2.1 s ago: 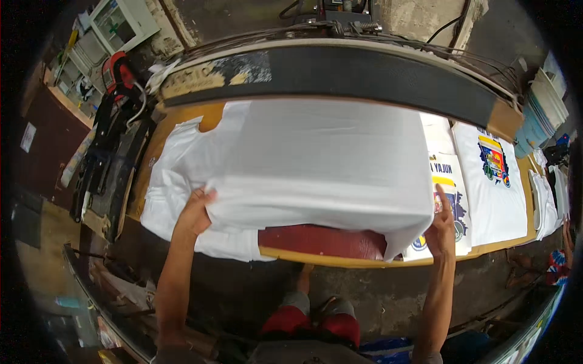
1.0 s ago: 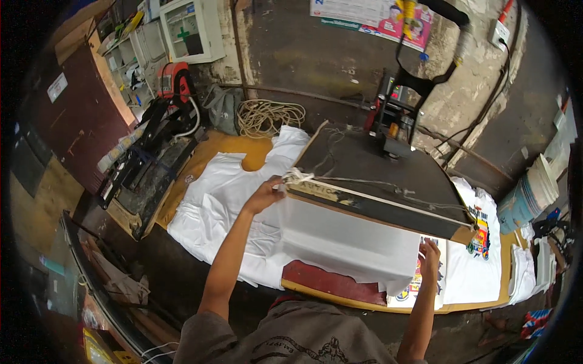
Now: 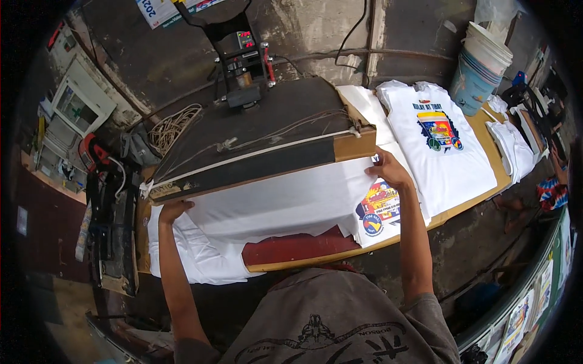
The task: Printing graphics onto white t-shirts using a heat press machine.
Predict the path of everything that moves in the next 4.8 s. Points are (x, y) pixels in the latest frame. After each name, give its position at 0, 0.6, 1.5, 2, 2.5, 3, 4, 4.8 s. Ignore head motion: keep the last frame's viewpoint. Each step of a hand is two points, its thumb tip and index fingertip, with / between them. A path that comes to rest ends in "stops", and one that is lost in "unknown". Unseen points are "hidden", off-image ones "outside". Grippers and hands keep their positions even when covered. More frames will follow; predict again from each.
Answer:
white t-shirt: (273, 207) (280, 208) (241, 182) (245, 224) (281, 240) stops
printed transfer paper sheet: (381, 202) (381, 202) (381, 202) (381, 202) (381, 202) (394, 180) outside (273, 205)
left hand: (191, 208)/(188, 184) (217, 234)/(219, 214) (221, 129)/(236, 127) (201, 238)/(202, 204) (224, 267)/(220, 263) (302, 283)/(300, 280) (271, 313)/(271, 292) (237, 192)/(229, 175)
right hand: (368, 174)/(364, 145) (386, 179)/(382, 168) (403, 263)/(409, 255) (383, 185)/(366, 180) (359, 209)/(367, 204) (382, 207)/(382, 206) (423, 286)/(426, 273) (339, 184)/(341, 168)

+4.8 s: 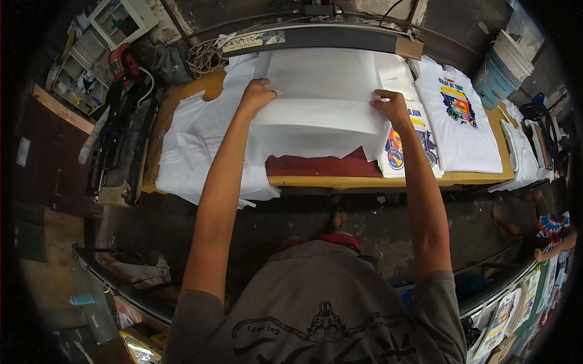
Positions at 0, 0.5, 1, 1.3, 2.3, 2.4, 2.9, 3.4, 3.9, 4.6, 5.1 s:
black heat press lid with lever handle: (319, 36) (319, 36) (319, 36) (319, 36) (319, 36) (319, 36) (319, 36) (319, 36) (312, 48) (299, 62) (295, 61)
left hand: (274, 95)/(267, 82) (283, 102)/(280, 87) (315, 134)/(310, 109) (313, 135)/(309, 110) (275, 137)/(264, 111) (273, 139)/(263, 113) (272, 142)/(264, 115) (247, 189)/(236, 171) (226, 227)/(217, 215) (305, 56)/(304, 38) (331, 31)/(324, 38)
right hand: (371, 103)/(374, 93) (359, 99)/(362, 85) (345, 127)/(352, 107) (344, 130)/(350, 109) (356, 134)/(366, 111) (357, 135)/(365, 113) (358, 138)/(365, 115) (396, 122)/(400, 105) unknown

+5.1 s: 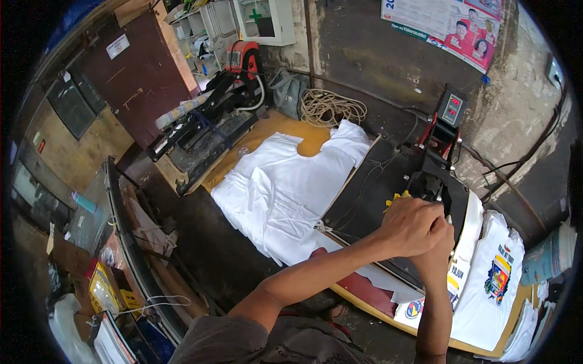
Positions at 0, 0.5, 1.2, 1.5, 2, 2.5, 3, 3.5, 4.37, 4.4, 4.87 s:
black heat press lid with lever handle: (396, 209) (395, 204) (389, 198) (392, 203) (396, 206) stops
white t-shirt: (273, 196) (273, 196) (271, 198) (276, 199) (280, 202) (267, 201) (271, 215) (194, 222) (295, 281) (296, 279) (315, 224)
left hand: (441, 221)/(431, 222) (419, 241)/(424, 230) (258, 203)/(258, 198) (261, 206)/(260, 194) (306, 220)/(309, 216) (293, 222)/(298, 218) (250, 209)/(250, 203) (144, 220)/(151, 209) (262, 270)/(275, 262) (263, 264)/(273, 256) (241, 185)/(248, 169)
right hand: (407, 227)/(422, 219) (394, 240)/(401, 236) (413, 242)/(419, 240) (414, 247)/(420, 232) (415, 247)/(422, 234) (299, 236)/(298, 218) (300, 231)/(304, 224) (244, 258)/(245, 257) (311, 284)/(328, 273) (325, 281)/(346, 268) (461, 174)/(462, 161)

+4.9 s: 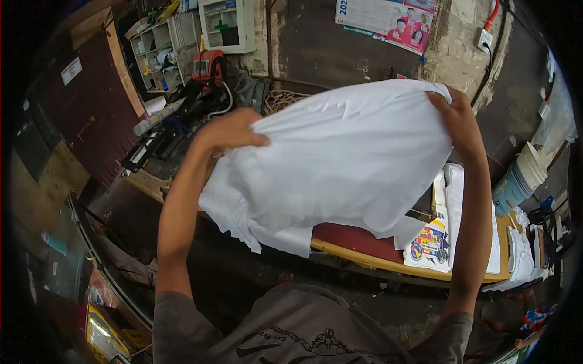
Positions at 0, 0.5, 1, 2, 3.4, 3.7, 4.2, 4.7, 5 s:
white t-shirt: (342, 159) (338, 179) (319, 203) (331, 239) (299, 279) (275, 226) (259, 147) (320, 89) (318, 126)
left hand: (266, 148)/(266, 137) (228, 176)/(237, 159) (215, 183)/(245, 173) (214, 201)/(215, 186) (278, 259)/(285, 249) (234, 201)/(241, 192) (242, 93)/(249, 94) (291, 78)/(297, 76) (275, 137)/(280, 131)
right hand: (428, 95)/(425, 94) (446, 150)/(444, 133) (425, 211)/(407, 203) (442, 242)/(448, 224) (342, 274)/(335, 264) (327, 236)/(321, 225) (294, 153)/(296, 147) (340, 97)/(342, 94) (322, 137)/(322, 131)

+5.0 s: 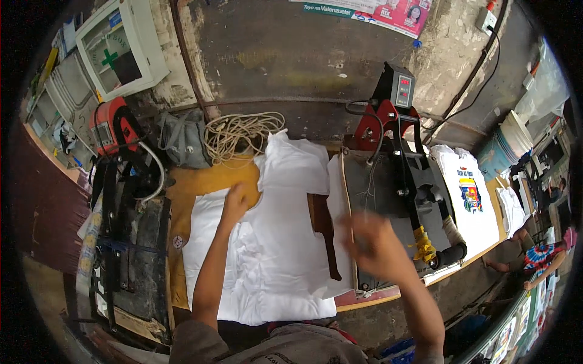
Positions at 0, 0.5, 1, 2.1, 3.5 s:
left hand: (246, 198)/(249, 187) (264, 276)/(268, 272) (324, 317)/(324, 310) (329, 344)/(331, 340) (335, 354)/(332, 351)
right hand: (347, 243)/(344, 232) (374, 339)/(371, 335) (438, 255)/(444, 246) (425, 250)/(430, 241) (421, 250)/(422, 241)

